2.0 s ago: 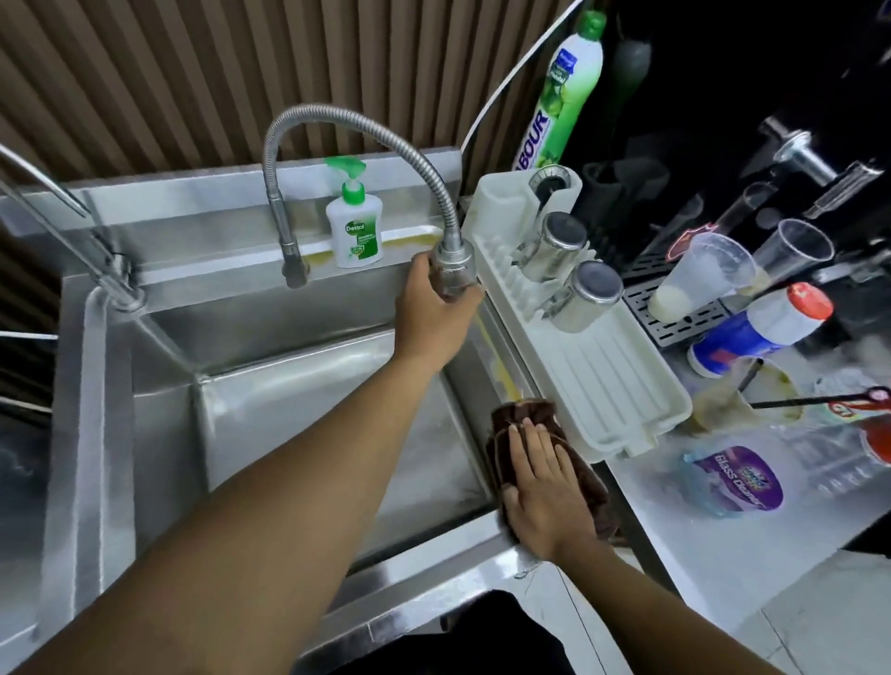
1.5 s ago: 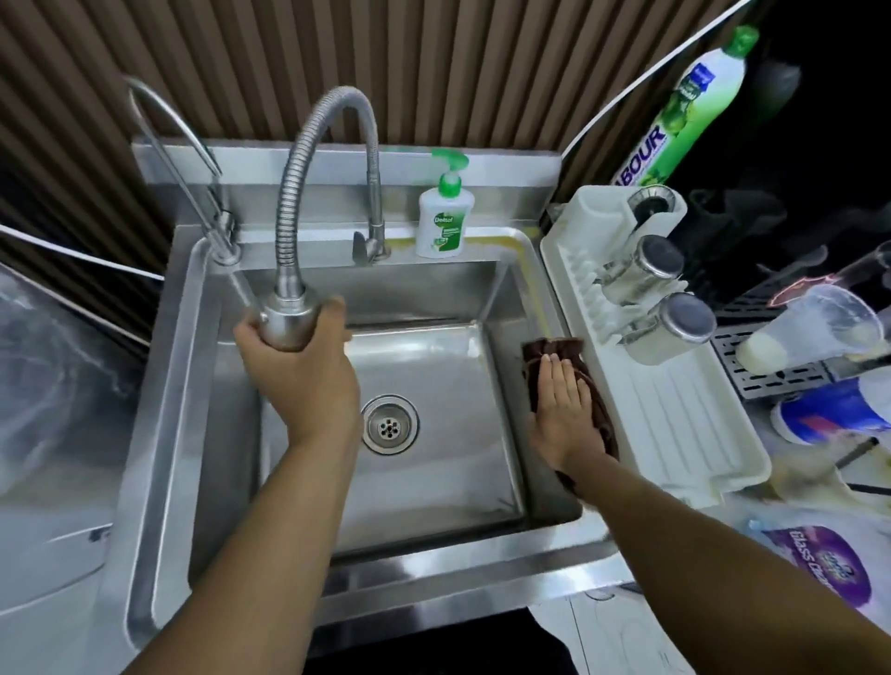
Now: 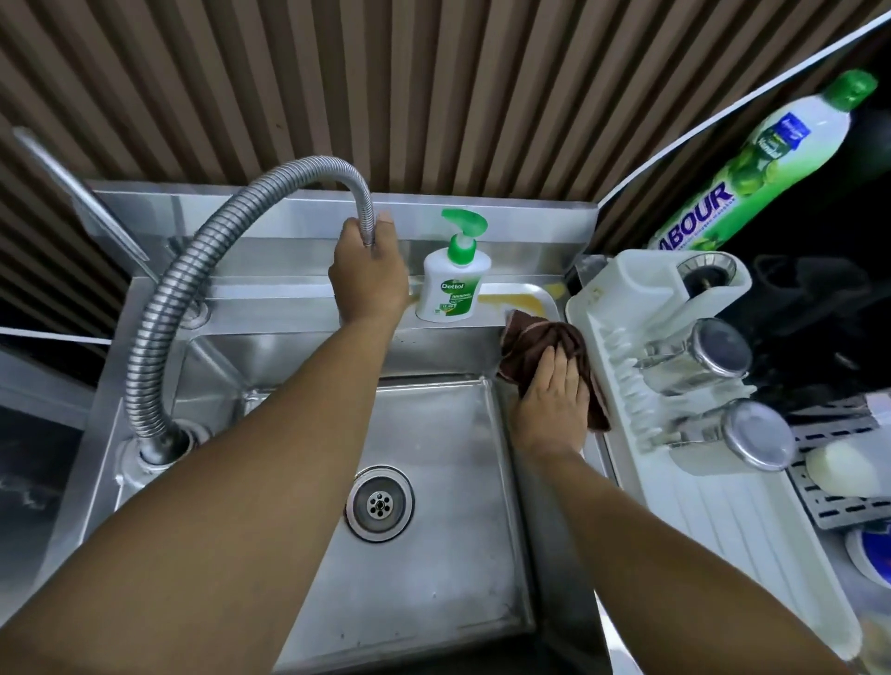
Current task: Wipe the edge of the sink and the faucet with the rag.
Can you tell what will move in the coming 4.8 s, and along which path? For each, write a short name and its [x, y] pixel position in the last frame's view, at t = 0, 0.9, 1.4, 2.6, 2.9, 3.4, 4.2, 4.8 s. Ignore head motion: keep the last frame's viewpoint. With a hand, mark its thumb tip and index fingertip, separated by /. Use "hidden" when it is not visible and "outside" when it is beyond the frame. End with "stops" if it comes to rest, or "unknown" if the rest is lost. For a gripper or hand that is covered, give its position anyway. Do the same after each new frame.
brown rag: [548, 358] [555, 335] [564, 369] [589, 497] [572, 421] [579, 467] [554, 368] [564, 391]
flexible steel faucet with spray head: [230, 220] [213, 218] [211, 202] [261, 132] [269, 131] [283, 130] [352, 170] [361, 211]
left hand: [378, 210]/[385, 241] [381, 214]/[387, 240] [381, 232]/[383, 250] [382, 236]/[384, 246] stops
right hand: [515, 388]/[554, 349] [517, 370]/[548, 323] [534, 409]/[555, 354] [571, 544]/[584, 480] [545, 461]/[571, 401] [563, 512]/[592, 455] [522, 394]/[567, 347] [523, 419]/[567, 367]

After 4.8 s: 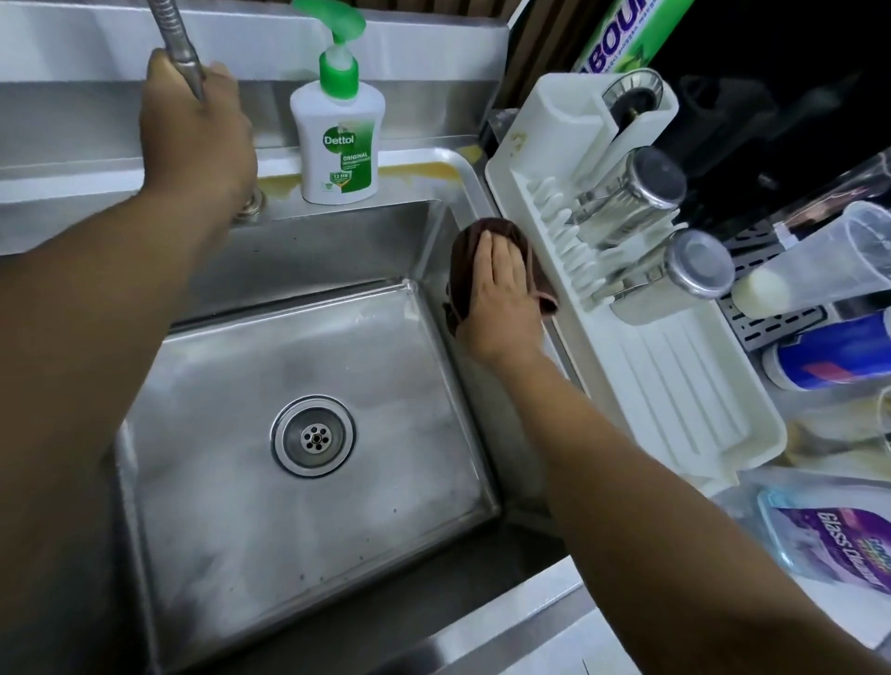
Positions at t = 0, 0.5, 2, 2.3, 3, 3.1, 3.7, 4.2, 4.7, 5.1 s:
brown rag: [494, 264] [543, 401] hidden [499, 271] [488, 246] [471, 211] [532, 364] [536, 386] [469, 202] [471, 230]
flexible steel faucet with spray head: [173, 31] [179, 50] hidden [192, 62] outside outside outside [158, 4] outside outside
right hand: [454, 305]/[494, 237] [528, 459]/[547, 383] unknown

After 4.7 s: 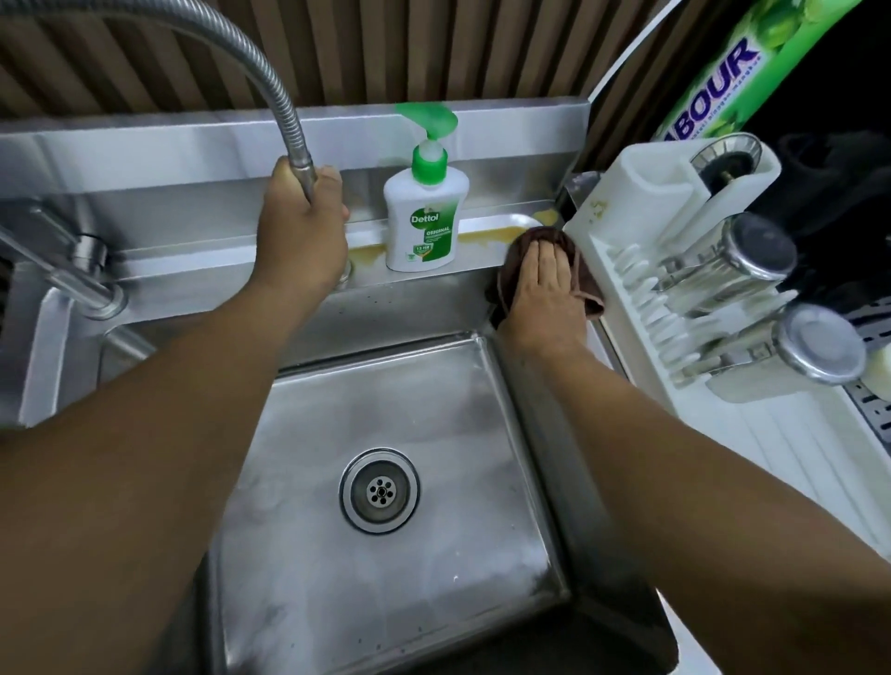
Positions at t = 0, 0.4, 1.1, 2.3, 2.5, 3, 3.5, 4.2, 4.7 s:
brown rag: [546, 267] [548, 296] [437, 122] [538, 130] [575, 98] [407, 138] [530, 135] [478, 180] [399, 240]
flexible steel faucet with spray head: [188, 17] [75, 169] stops
Dettol soap pump bottle: [425, 214] [425, 214] [272, 260] [270, 265] [270, 268] [267, 269] [263, 264] [255, 265] [255, 265]
left hand: [322, 160]/[328, 175] [409, 239]/[353, 212] [307, 265]/[260, 220] [297, 269]/[253, 231] [304, 271]/[262, 240] [297, 265]/[249, 228] [291, 268]/[249, 233] [282, 270]/[236, 238] [277, 263]/[232, 235]
right hand: [502, 309]/[540, 241] [541, 331]/[538, 293] [398, 171]/[394, 103] [480, 149]/[512, 106] [565, 113]/[581, 87] [343, 193]/[332, 132] [515, 122]/[566, 112] [483, 168]/[535, 162] [380, 278]/[360, 241]

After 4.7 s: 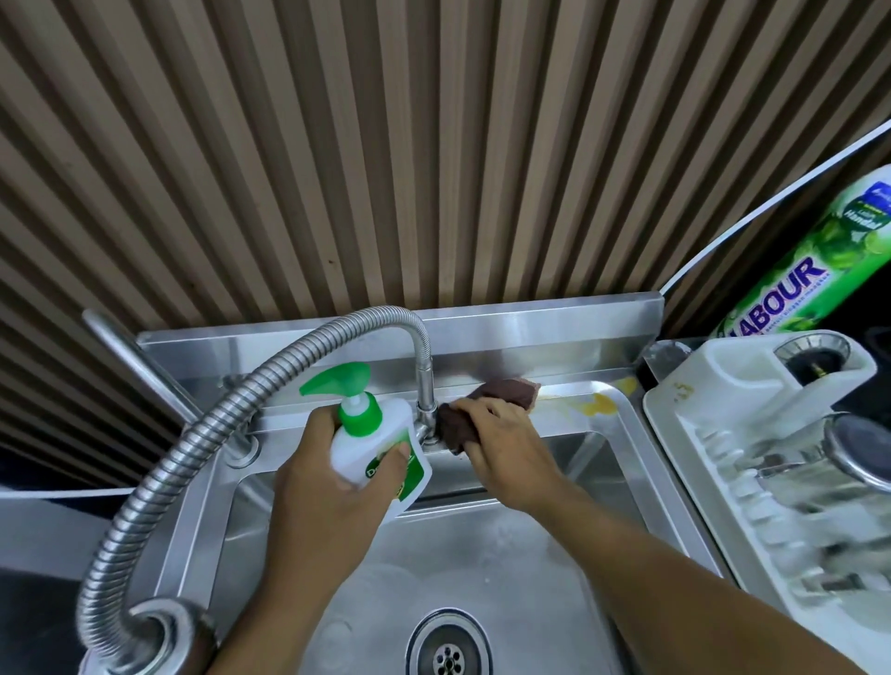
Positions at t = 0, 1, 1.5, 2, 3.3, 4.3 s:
brown rag: [487, 406] [491, 412] [596, 381] [583, 404] [524, 398] [574, 391]
Dettol soap pump bottle: [376, 445] [384, 449] [421, 437] [421, 446] [377, 504] [407, 484]
left hand: [397, 451]/[368, 429] [400, 467]/[389, 436] [439, 457]/[431, 414] [442, 465]/[438, 418] [394, 525]/[384, 491] [426, 502]/[417, 456]
right hand: [468, 441]/[453, 406] [466, 447]/[467, 401] [578, 386]/[626, 372] [540, 426]/[569, 389] [479, 424]/[494, 394] [527, 397]/[561, 381]

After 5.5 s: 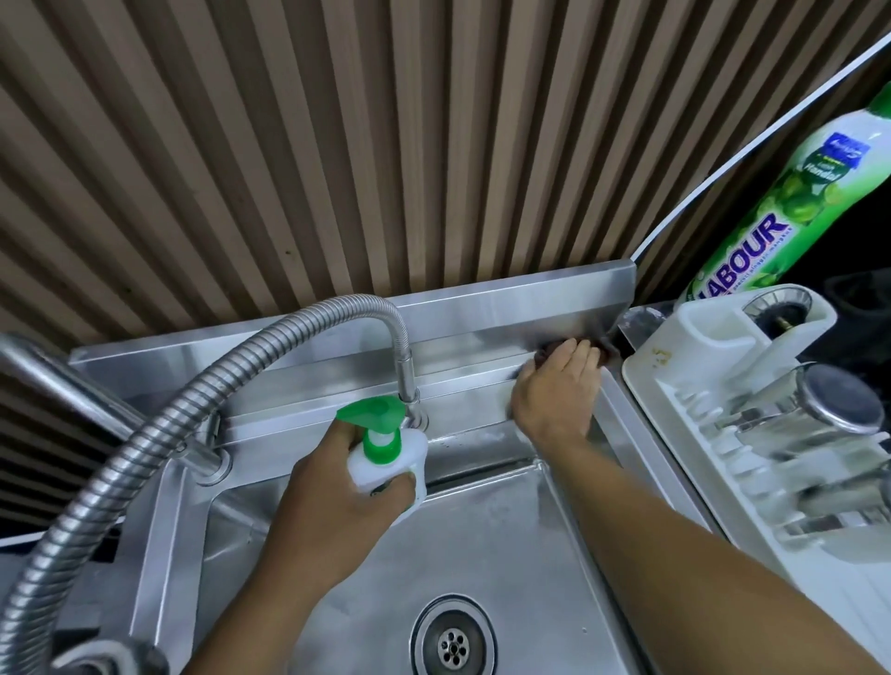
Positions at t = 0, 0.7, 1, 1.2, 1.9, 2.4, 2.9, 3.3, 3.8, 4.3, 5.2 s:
brown rag: [568, 355] [545, 372] [576, 358] [485, 374] [578, 352] [449, 391] [453, 437] [498, 439] [509, 439] [507, 439] [479, 448]
right hand: [536, 362]/[574, 343] [524, 403]/[537, 377] [523, 359]/[563, 344] [448, 409]/[468, 375] [539, 365]/[581, 345] [446, 440]/[431, 415] [514, 414]/[483, 420] [582, 395]/[510, 378] [557, 371]/[526, 407] [545, 363]/[525, 401] [516, 369]/[473, 404]

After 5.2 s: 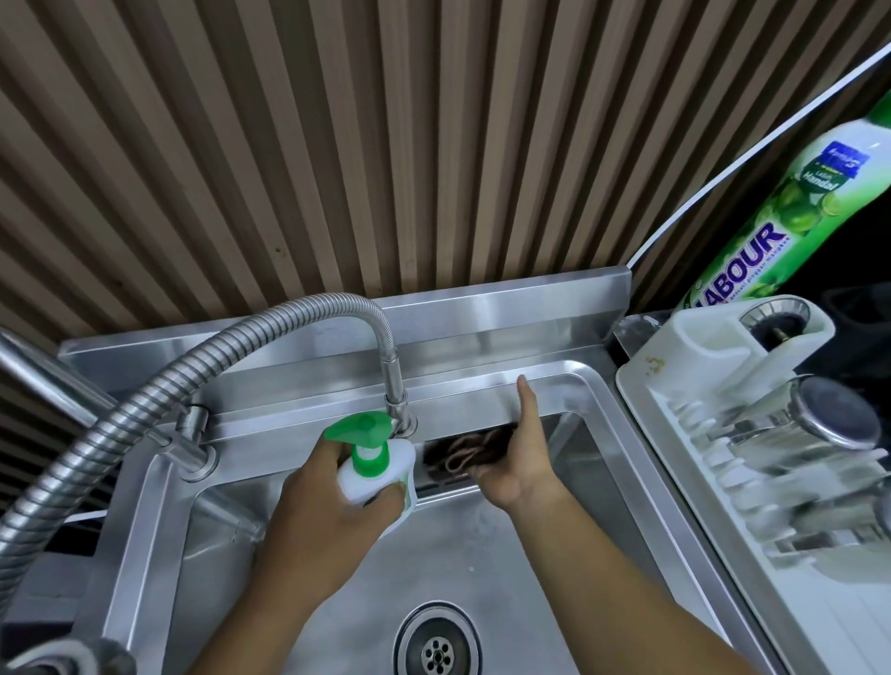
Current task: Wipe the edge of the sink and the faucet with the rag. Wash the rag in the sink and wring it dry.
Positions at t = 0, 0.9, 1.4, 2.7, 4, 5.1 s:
brown rag: [466, 452] [630, 369] [569, 394] outside outside outside
flexible steel faucet with spray head: [195, 366] [195, 366] [195, 366] [178, 469] [431, 386] [431, 386]
Dettol soap pump bottle: [376, 473] [487, 402] [507, 364] [504, 380] stops
steel faucet lever handle: hidden [371, 436] [371, 436] [371, 436] [373, 442] [370, 532]
left hand: [400, 488]/[381, 447] [510, 420]/[490, 396] [519, 378]/[503, 333] outside [377, 421]/[385, 455] outside
right hand: [505, 373]/[463, 408] [626, 367]/[615, 356] [566, 449]/[555, 393] outside outside outside

